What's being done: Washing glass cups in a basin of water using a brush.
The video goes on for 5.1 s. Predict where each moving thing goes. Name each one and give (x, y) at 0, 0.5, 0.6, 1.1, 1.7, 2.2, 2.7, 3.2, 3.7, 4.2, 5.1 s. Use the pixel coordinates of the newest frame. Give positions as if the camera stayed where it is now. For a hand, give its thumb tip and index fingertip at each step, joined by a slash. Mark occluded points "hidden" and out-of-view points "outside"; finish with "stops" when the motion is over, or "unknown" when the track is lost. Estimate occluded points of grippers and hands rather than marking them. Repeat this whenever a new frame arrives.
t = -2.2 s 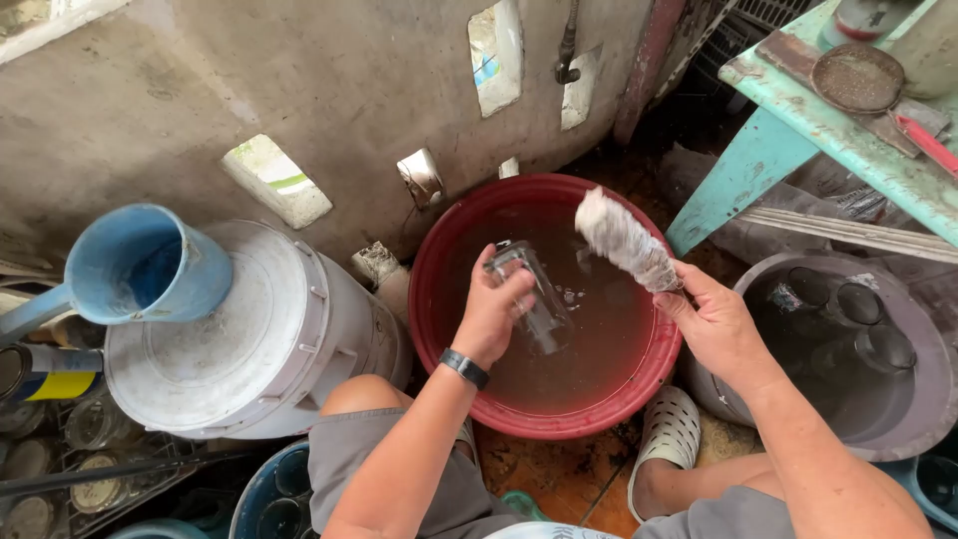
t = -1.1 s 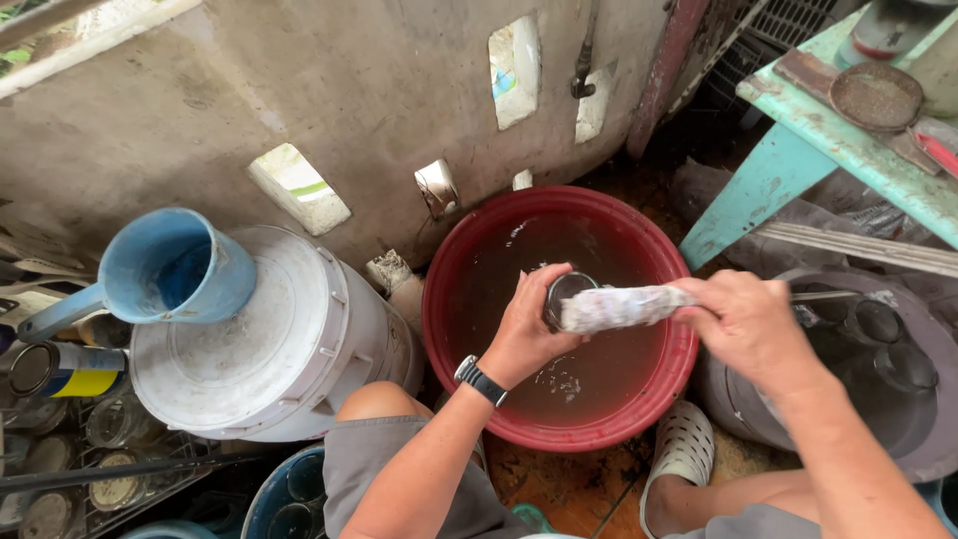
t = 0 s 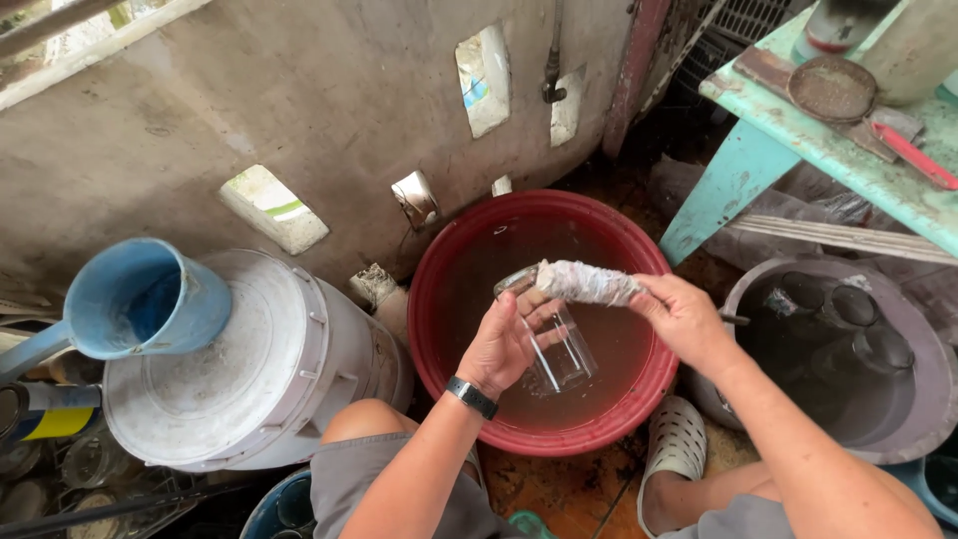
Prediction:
clear drinking glass: (546, 329) (508, 295) (505, 304) (513, 303) (541, 339) (549, 336) (525, 316) (515, 302) (526, 303) (546, 330) (539, 330)
cloth-wrapped bottle brush: (614, 287) (567, 346) (587, 321) (586, 315) (598, 279) (566, 303) (571, 324) (601, 311) (575, 334) (602, 282) (556, 339)
left hand: (509, 296)/(526, 279) (467, 269)/(489, 263) (464, 268)/(489, 268) (462, 272)/(481, 266) (508, 287)/(535, 288) (516, 286)/(535, 288) (491, 276)/(513, 270) (468, 269)/(490, 263) (483, 274)/(496, 256) (507, 288)/(511, 268) (503, 289)/(539, 285)
right hand: (631, 298)/(624, 282) (584, 350)/(575, 329) (597, 330)/(590, 312) (603, 322)/(596, 308) (615, 287)/(610, 275) (578, 310)/(576, 296) (580, 331)/(579, 314) (623, 319)/(616, 307) (586, 340)/(583, 322) (617, 293)/(620, 276) (576, 340)/(570, 324)

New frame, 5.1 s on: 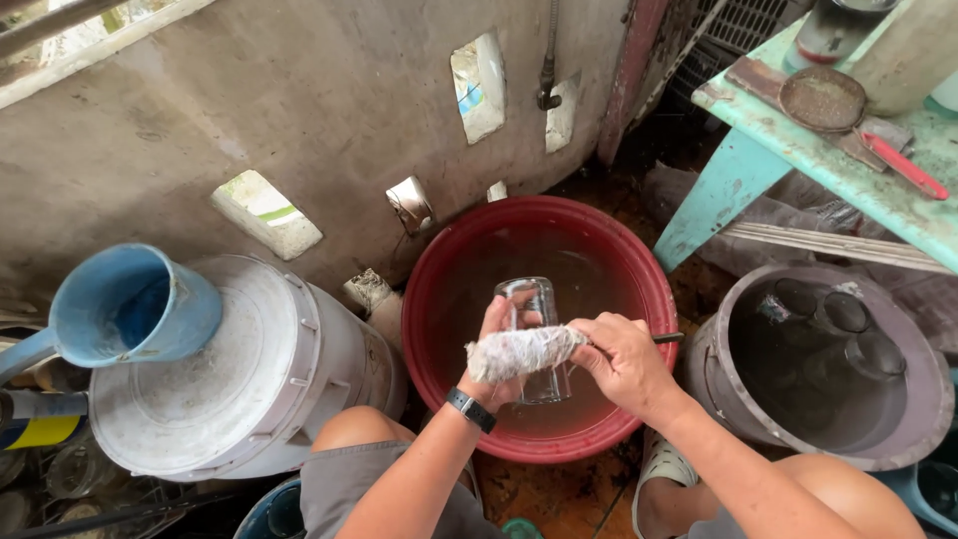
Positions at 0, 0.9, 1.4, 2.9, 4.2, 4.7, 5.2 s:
clear drinking glass: (533, 338) (544, 343) (553, 345) (524, 317) (533, 334) (538, 335) (517, 315)
cloth-wrapped bottle brush: (549, 347) (589, 292) (582, 303) (574, 333) (595, 291) (593, 299) (569, 360)
left hand: (496, 297)/(533, 293) (513, 301)/(528, 294) (515, 303)/(537, 295) (484, 283)/(512, 276) (498, 292)/(529, 285) (501, 293)/(530, 289) (483, 286)/(510, 275)
right hand: (569, 348)/(563, 333) (603, 306)/(608, 293) (594, 313)/(592, 301) (587, 339)/(580, 326) (612, 301)/(604, 294) (613, 311)/(604, 302) (581, 361)/(570, 348)

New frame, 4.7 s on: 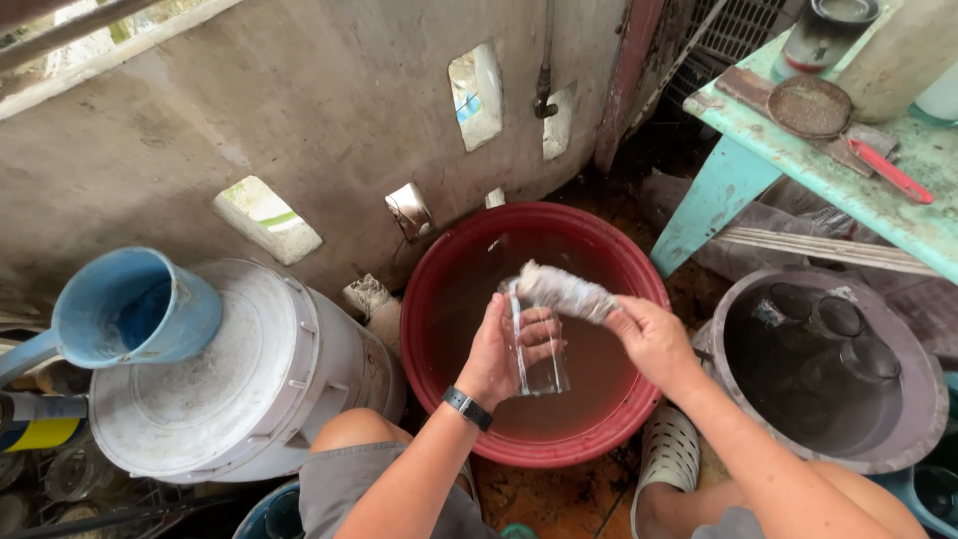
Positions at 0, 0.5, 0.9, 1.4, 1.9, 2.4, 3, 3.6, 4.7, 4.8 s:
clear drinking glass: (534, 337) (513, 317) (508, 312) (494, 357) (514, 380) (495, 334) (495, 262) (502, 256) (500, 268) (503, 275)
cloth-wrapped bottle brush: (588, 301) (564, 361) (610, 284) (639, 291) (642, 292) (634, 274) (635, 270) (605, 315) (529, 306) (529, 313)
left hand: (498, 295)/(527, 291) (480, 288)/(506, 278) (489, 284)/(476, 278) (496, 337)/(459, 349) (486, 359)/(468, 381) (517, 337)/(475, 328) (513, 271)/(462, 229) (474, 242)/(448, 230) (487, 262)/(461, 232) (475, 265)/(496, 245)
right hand: (608, 312)/(599, 304) (577, 362)/(566, 349) (636, 294)/(632, 294) (665, 298)/(656, 296) (669, 302)/(662, 323) (661, 294)/(648, 306) (642, 298)/(658, 283) (626, 341)/(631, 323) (567, 337)/(554, 340) (563, 347)/(546, 359)

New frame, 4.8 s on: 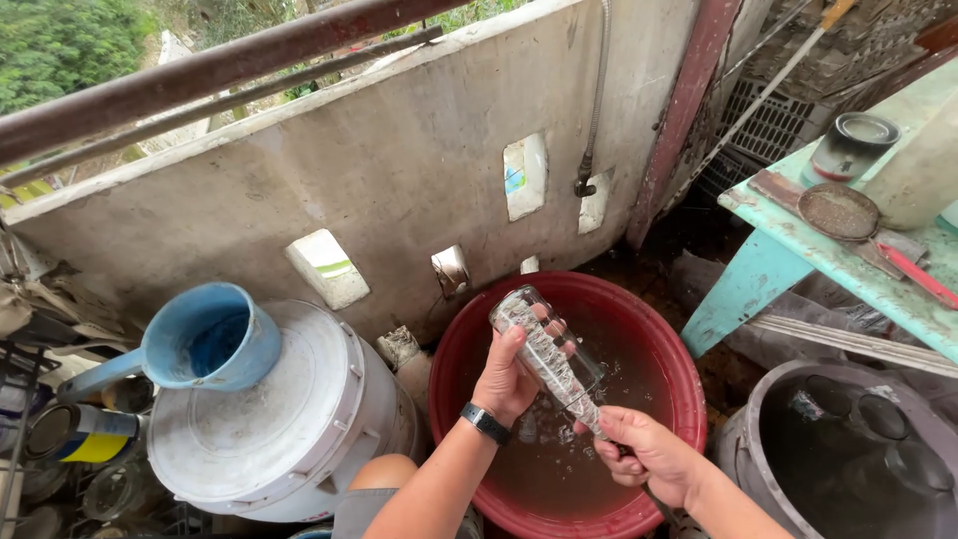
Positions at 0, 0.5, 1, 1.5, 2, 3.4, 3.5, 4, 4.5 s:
clear drinking glass: (548, 341) (541, 344) (534, 343) (536, 345) (531, 346) (529, 342) (529, 342) (521, 333) (519, 333)
left hand: (524, 330)/(542, 313) (525, 327)/(531, 314) (504, 318)/(538, 316) (499, 317)/(538, 324) (483, 319)/(526, 328) (456, 328)/(513, 320) (471, 327)/(518, 313) (461, 316)/(503, 307) (484, 314)/(502, 309)
right hand: (596, 420)/(578, 430) (588, 419)/(571, 428) (576, 417)/(561, 430) (574, 417)/(559, 429) (579, 410)/(567, 411) (589, 399)/(591, 378) (571, 411)/(559, 399) (581, 414)/(572, 398) (572, 423)/(560, 414)

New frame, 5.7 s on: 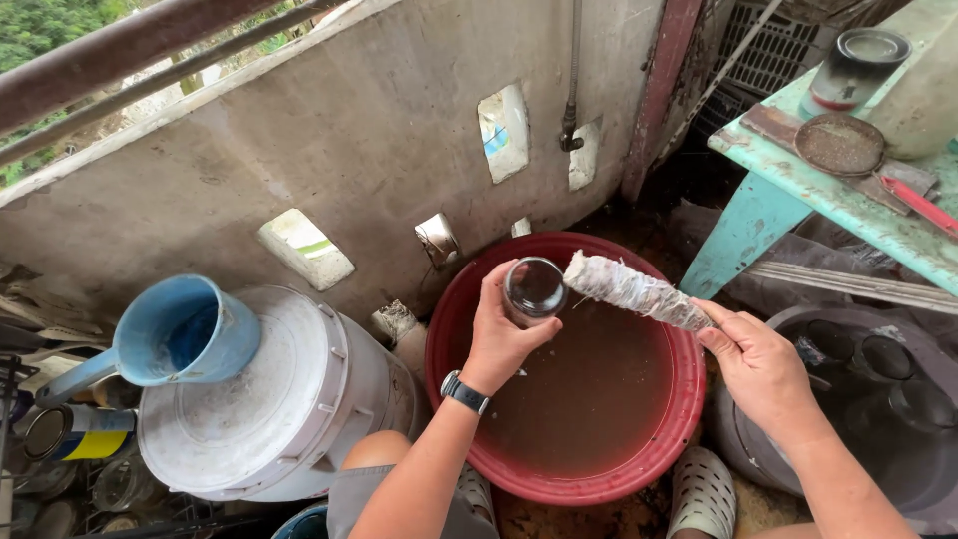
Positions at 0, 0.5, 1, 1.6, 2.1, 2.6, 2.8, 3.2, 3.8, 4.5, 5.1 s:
clear drinking glass: (534, 293) (544, 323) (566, 348) (567, 355) (569, 359) (571, 362) (571, 371) (556, 350) (559, 347) (561, 347) (560, 357)
cloth-wrapped bottle brush: (654, 299) (647, 303) (606, 333) (639, 310) (617, 347) (602, 372) (635, 314) (621, 323) (597, 360) (586, 388) (629, 310)
left hand: (558, 321)/(520, 265) (572, 336)/(538, 272) (528, 302)/(565, 312) (534, 311)/(556, 301) (545, 312)/(562, 308) (548, 313)/(574, 313) (541, 319)/(576, 316) (528, 308)/(558, 301) (528, 306)/(559, 301) (532, 310)/(557, 304) (525, 306)/(568, 309)
right hand: (702, 331)/(693, 299) (685, 327)/(684, 303) (625, 346)/(626, 328) (664, 330)/(670, 308) (637, 356)/(645, 330) (626, 376)/(631, 349) (657, 331)/(654, 318) (643, 340)/(645, 325) (616, 368)/(616, 349) (609, 391)/(615, 366) (656, 330)/(656, 316)

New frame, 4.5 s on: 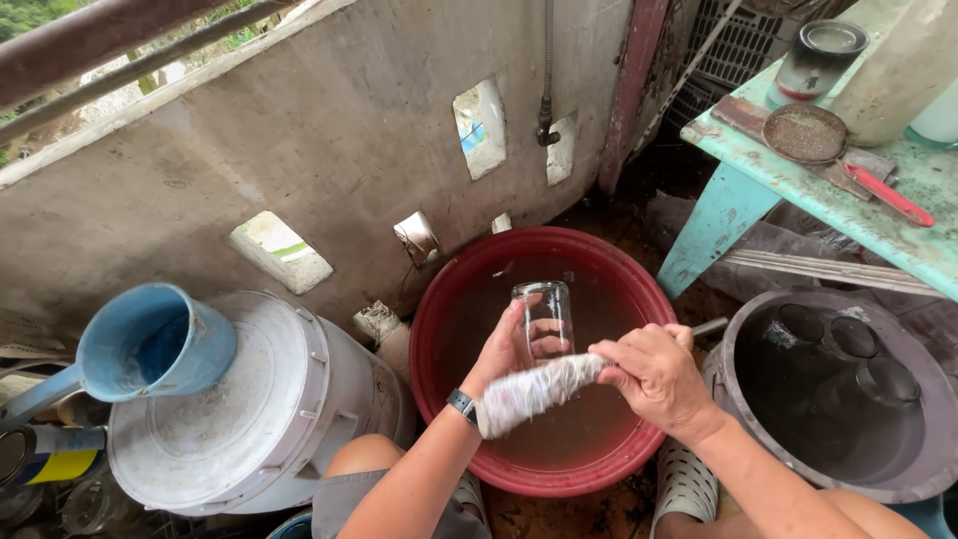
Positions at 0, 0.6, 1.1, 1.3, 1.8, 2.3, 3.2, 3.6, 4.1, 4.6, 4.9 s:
cloth-wrapped bottle brush: (570, 377) (609, 299) (593, 320) (597, 328) (608, 298) (584, 335) (570, 377) (572, 366) (594, 309) (607, 300) (603, 305)
left hand: (514, 302)/(540, 295) (508, 299)/(550, 300) (511, 296)/(544, 294) (512, 297)/(540, 293) (506, 296)/(548, 294) (508, 296)/(542, 292) (500, 294)/(539, 289) (505, 295)/(541, 292) (501, 297)/(564, 315) (505, 297)/(539, 296) (516, 298)/(557, 306)
right hand: (593, 379)/(598, 354) (636, 317)/(636, 304) (613, 338)/(615, 322) (618, 340)/(623, 319) (633, 317)/(634, 303) (607, 348)/(606, 331) (594, 376)/(591, 353) (596, 367)/(595, 346) (617, 324)/(617, 310) (632, 317)/(630, 306) (619, 328)/(618, 315)

